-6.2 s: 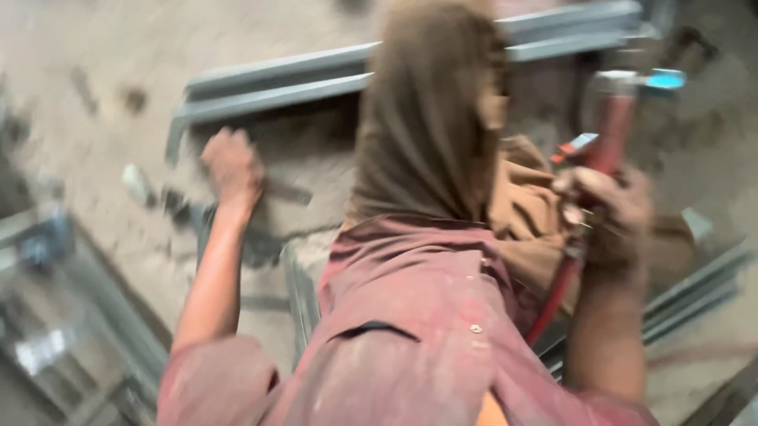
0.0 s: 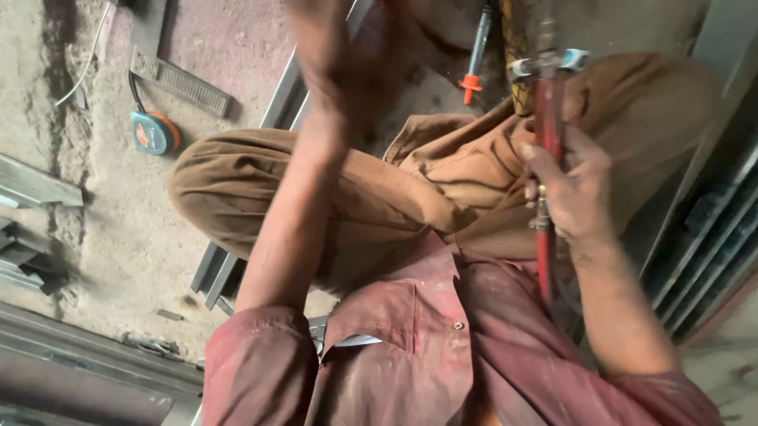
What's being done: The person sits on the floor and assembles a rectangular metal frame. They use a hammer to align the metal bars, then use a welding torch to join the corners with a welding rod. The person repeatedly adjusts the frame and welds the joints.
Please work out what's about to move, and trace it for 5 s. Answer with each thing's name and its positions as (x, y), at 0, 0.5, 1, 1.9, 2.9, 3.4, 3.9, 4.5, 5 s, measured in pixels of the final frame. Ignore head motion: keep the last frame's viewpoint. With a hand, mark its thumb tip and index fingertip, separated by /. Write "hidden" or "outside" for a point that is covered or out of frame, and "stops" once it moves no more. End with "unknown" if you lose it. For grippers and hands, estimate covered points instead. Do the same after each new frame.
red-handled gas welding torch: (547, 104) (496, 149) (502, 152) (439, 172) (512, 155) (552, 146) (549, 134) (570, 134) (529, 135)
left hand: (398, 19)/outside (473, 159)/(463, 128) (479, 170)/(472, 142) (367, 173)/(377, 103) (316, 341)/(316, 343) (310, 337)/(305, 348) (170, 382)/(173, 384) (212, 325)/(212, 313) (108, 29)/(115, 12)
right hand: (523, 149)/(530, 130) (482, 204)/(486, 191) (485, 210)/(490, 197) (484, 204)/(460, 210) (574, 100)/(535, 104) (535, 185)/(524, 175) (531, 169)/(524, 161) (552, 169)/(549, 169) (503, 171)/(503, 158)

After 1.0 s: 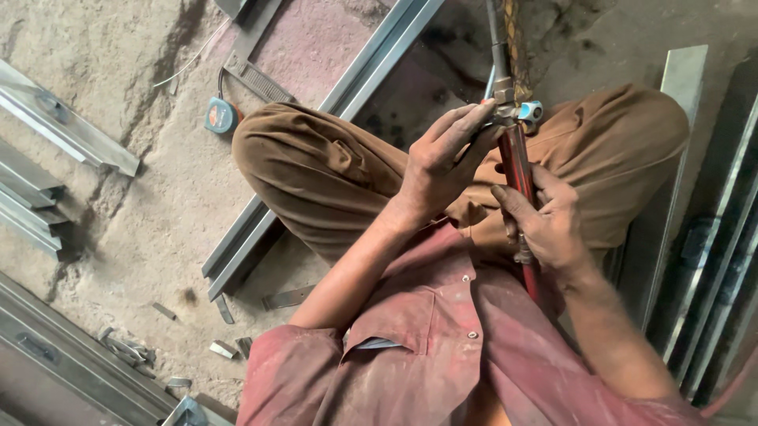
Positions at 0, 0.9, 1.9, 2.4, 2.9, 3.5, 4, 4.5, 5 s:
red-handled gas welding torch: (512, 140) (461, 139) (521, 128) (553, 122) (549, 126) (567, 134) (534, 128) (517, 136) (512, 133)
left hand: (494, 136)/(491, 98) (405, 121)/(419, 76) (298, 392)/(298, 395) (294, 383)/(285, 398) (140, 384)/(142, 388) (220, 289)/(221, 282) (243, 1)/outside outside/(296, 19) outside/(292, 38)
right hand: (497, 190)/(501, 183) (498, 166)/(476, 177) (568, 101)/(538, 105) (541, 155)/(531, 152) (536, 156)/(530, 152) (554, 164)/(551, 167) (512, 156)/(512, 150) (500, 155)/(501, 150) (496, 153)/(495, 148)

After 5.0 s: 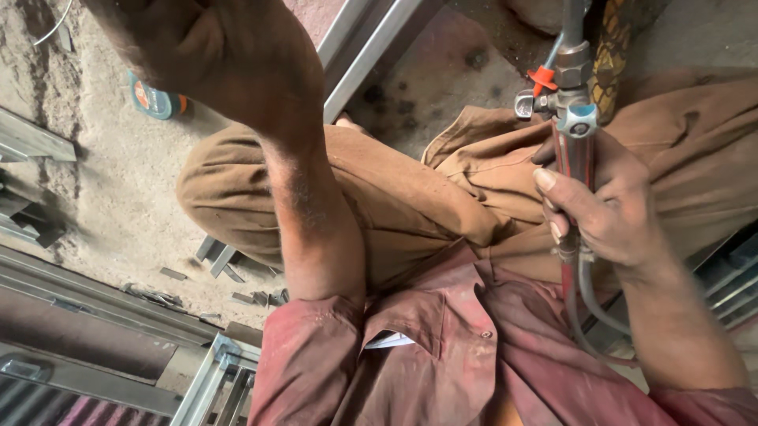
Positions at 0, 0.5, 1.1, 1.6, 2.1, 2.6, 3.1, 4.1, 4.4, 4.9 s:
red-handled gas welding torch: (574, 147) (574, 147) (570, 147) (562, 139) (582, 103) stops
left hand: outside/(218, 25) outside/(210, 5) outside outside outside outside outside outside outside outside
right hand: (544, 178)/(544, 160) (543, 177)/(543, 159) (539, 178)/(543, 160) (534, 172)/(535, 154) (548, 138)/(557, 132) stops

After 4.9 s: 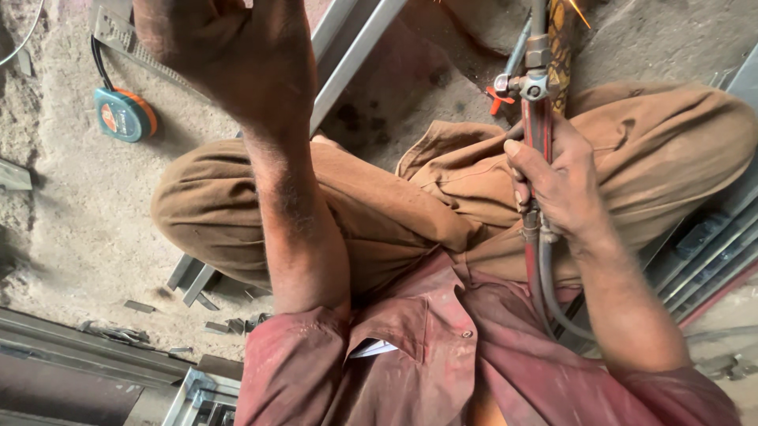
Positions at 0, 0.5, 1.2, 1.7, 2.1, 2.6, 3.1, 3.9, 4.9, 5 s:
red-handled gas welding torch: (537, 111) (537, 113) (542, 109) (537, 110) (558, 110) (550, 112) stops
left hand: outside/(240, 21) outside/(236, 26) outside/(231, 15) outside/(227, 32) outside/(225, 17) outside/(241, 24) outside/(248, 22) outside/(250, 9) outside outside
right hand: (510, 144)/(516, 138) (510, 146)/(513, 138) (517, 147)/(520, 141) (512, 147)/(512, 139) (531, 147)/(533, 139) (522, 149)/(526, 145) (520, 148)/(524, 146) (519, 147)/(522, 143) (519, 147)/(527, 146) (521, 147)/(528, 146)

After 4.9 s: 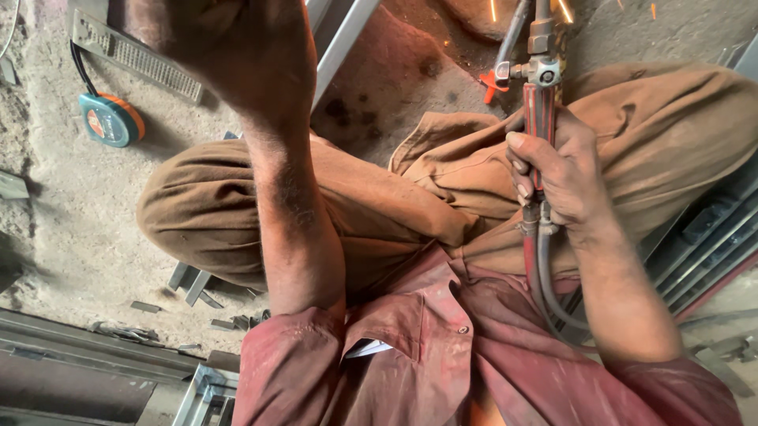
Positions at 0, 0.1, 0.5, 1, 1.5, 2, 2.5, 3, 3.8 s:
red-handled gas welding torch: (540, 99) (542, 100) (537, 100) (516, 83) (515, 83) (515, 79) (516, 79) (519, 79) (561, 24)
thin metal welding rod: hidden hidden hidden outside outside outside outside outside (37, 34)
right hand: (514, 137)/(523, 135) (516, 137)/(524, 134) (513, 139)/(516, 134) (498, 129)/(497, 121) (496, 119)/(490, 117) (496, 119)/(492, 118) (496, 117)/(494, 119) (499, 115)/(498, 119) (533, 57)/(532, 67)

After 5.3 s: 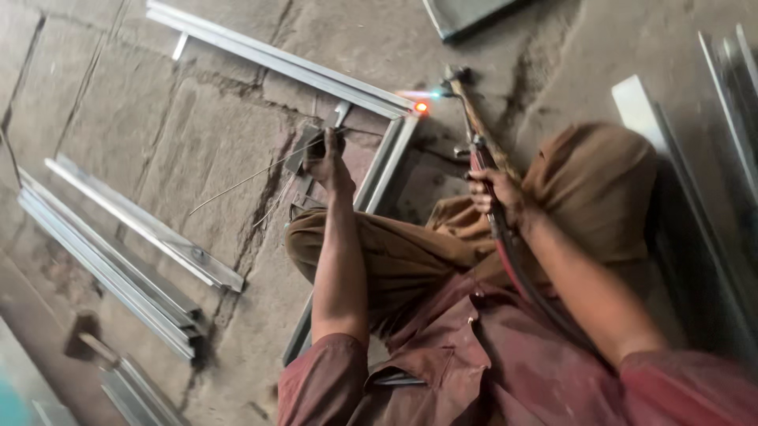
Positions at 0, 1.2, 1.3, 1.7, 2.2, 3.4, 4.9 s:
red-handled gas welding torch: (481, 156) (479, 173) stops
thin metal welding rod: (272, 166) (280, 170) (277, 170) (279, 172) (273, 173) (272, 175) (264, 186)
left hand: (327, 124)/(328, 127) (348, 134)/(347, 132) (350, 134)/(348, 132) (346, 137)/(344, 134) stops
right hand: (473, 171)/(477, 179) (475, 189)/(480, 196) (475, 189)/(479, 196) (474, 188)/(479, 196) (472, 188)/(476, 196) (469, 188)/(478, 199) (469, 187)/(474, 191)

